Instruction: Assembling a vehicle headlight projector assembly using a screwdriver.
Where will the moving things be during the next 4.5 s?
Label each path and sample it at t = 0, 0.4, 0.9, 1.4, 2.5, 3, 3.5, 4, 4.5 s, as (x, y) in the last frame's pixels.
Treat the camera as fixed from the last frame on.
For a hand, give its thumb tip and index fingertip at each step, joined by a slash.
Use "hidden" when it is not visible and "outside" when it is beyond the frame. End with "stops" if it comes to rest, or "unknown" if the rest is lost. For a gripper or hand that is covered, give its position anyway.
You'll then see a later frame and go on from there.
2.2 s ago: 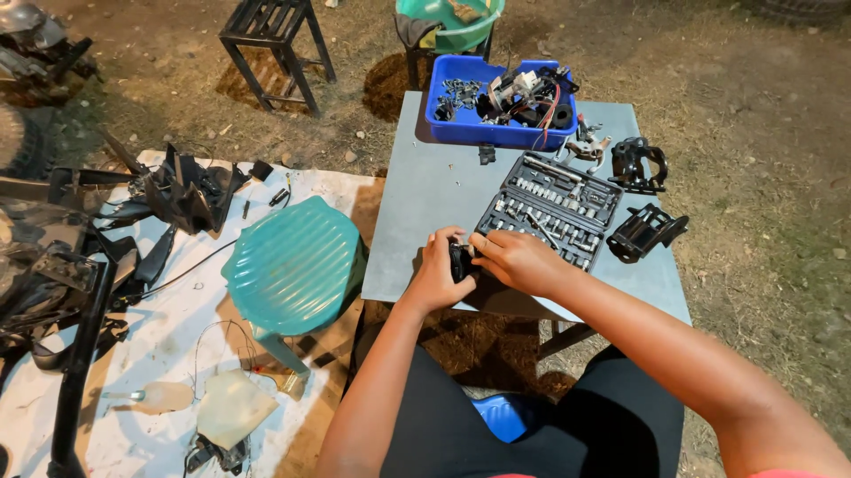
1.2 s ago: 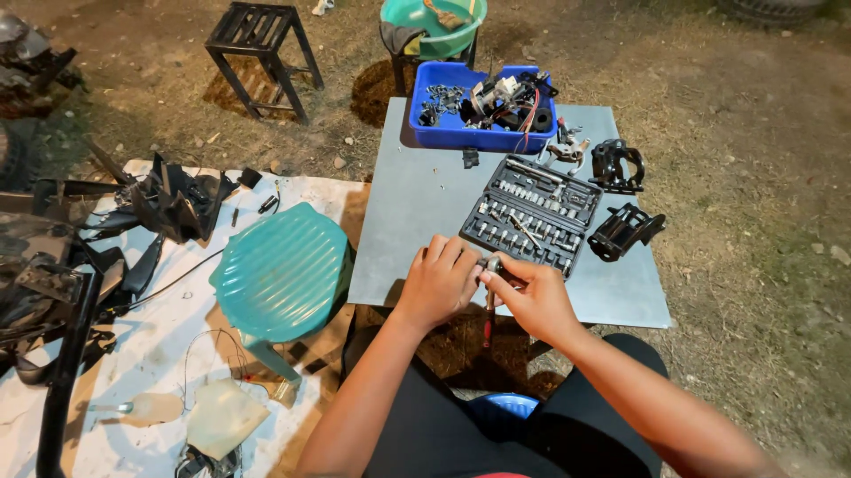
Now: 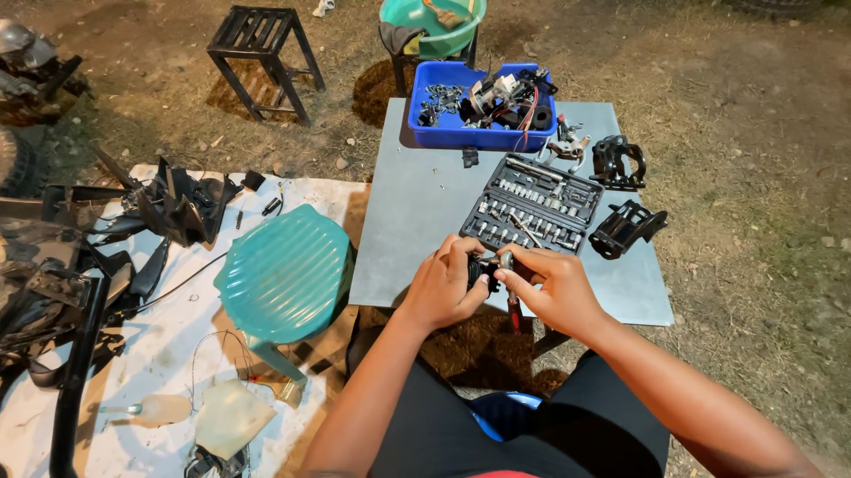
ratchet wrench with red and black handle: (512, 292) (500, 272) (486, 309) (493, 297) (496, 280) (484, 305) (493, 261) (483, 308) (499, 287)
small black projector part with metal plate: (480, 274) (481, 272) (483, 274) hidden hidden (480, 271) (482, 266) (483, 260) (485, 255)
left hand: (484, 278)/(473, 248) (484, 273)/(487, 254) (484, 275)/(485, 254) (484, 277)/(493, 253) (483, 268)/(483, 252) (480, 274)/(484, 248) (482, 274)/(486, 255) (482, 276)/(490, 253) (487, 265)/(486, 240)
right hand: (501, 277)/(498, 260) (496, 285)/(498, 253) (502, 266)/(488, 275) (491, 278)/(493, 255) (492, 282)/(495, 250) (490, 275)/(486, 254) (509, 272)/(491, 247) (495, 268)/(481, 267) (495, 274)/(497, 240)

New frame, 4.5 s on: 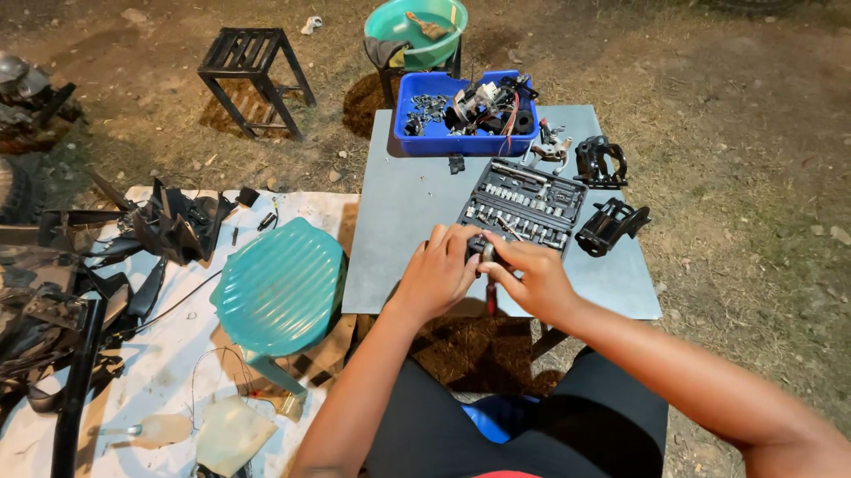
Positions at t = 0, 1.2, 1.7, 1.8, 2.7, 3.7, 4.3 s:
ratchet wrench with red and black handle: (491, 281) (490, 264) (479, 297) (480, 300) (487, 290) (504, 294) (510, 286)
left hand: (477, 260)/(475, 236) (477, 262)/(476, 248) (480, 270)/(484, 248) (479, 266)/(483, 246) (483, 261)/(489, 241) (488, 281)/(458, 224) (489, 276)/(444, 222)
right hand: (486, 269)/(486, 236) (488, 273)/(484, 237) (496, 258)/(479, 259) (491, 258)/(477, 256) (492, 268)/(492, 240) (507, 262)/(497, 238) (508, 260)/(503, 231)

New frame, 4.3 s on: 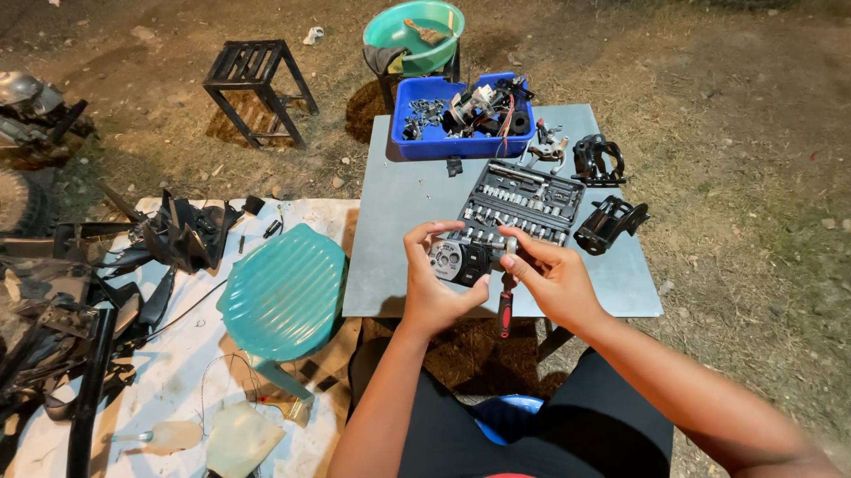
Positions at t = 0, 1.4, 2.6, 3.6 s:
ratchet wrench with red and black handle: (508, 288) (517, 321) (511, 313) (504, 303)
small black projector part with metal plate: (461, 260) (468, 289) (463, 294) (464, 284)
left hand: (487, 278)/(441, 226) (487, 300)/(490, 274) (488, 307)/(476, 261) (485, 283)/(479, 270)
right hand: (506, 262)/(500, 234) (521, 274)/(501, 276) (513, 293)/(504, 266) (500, 292)/(493, 262)

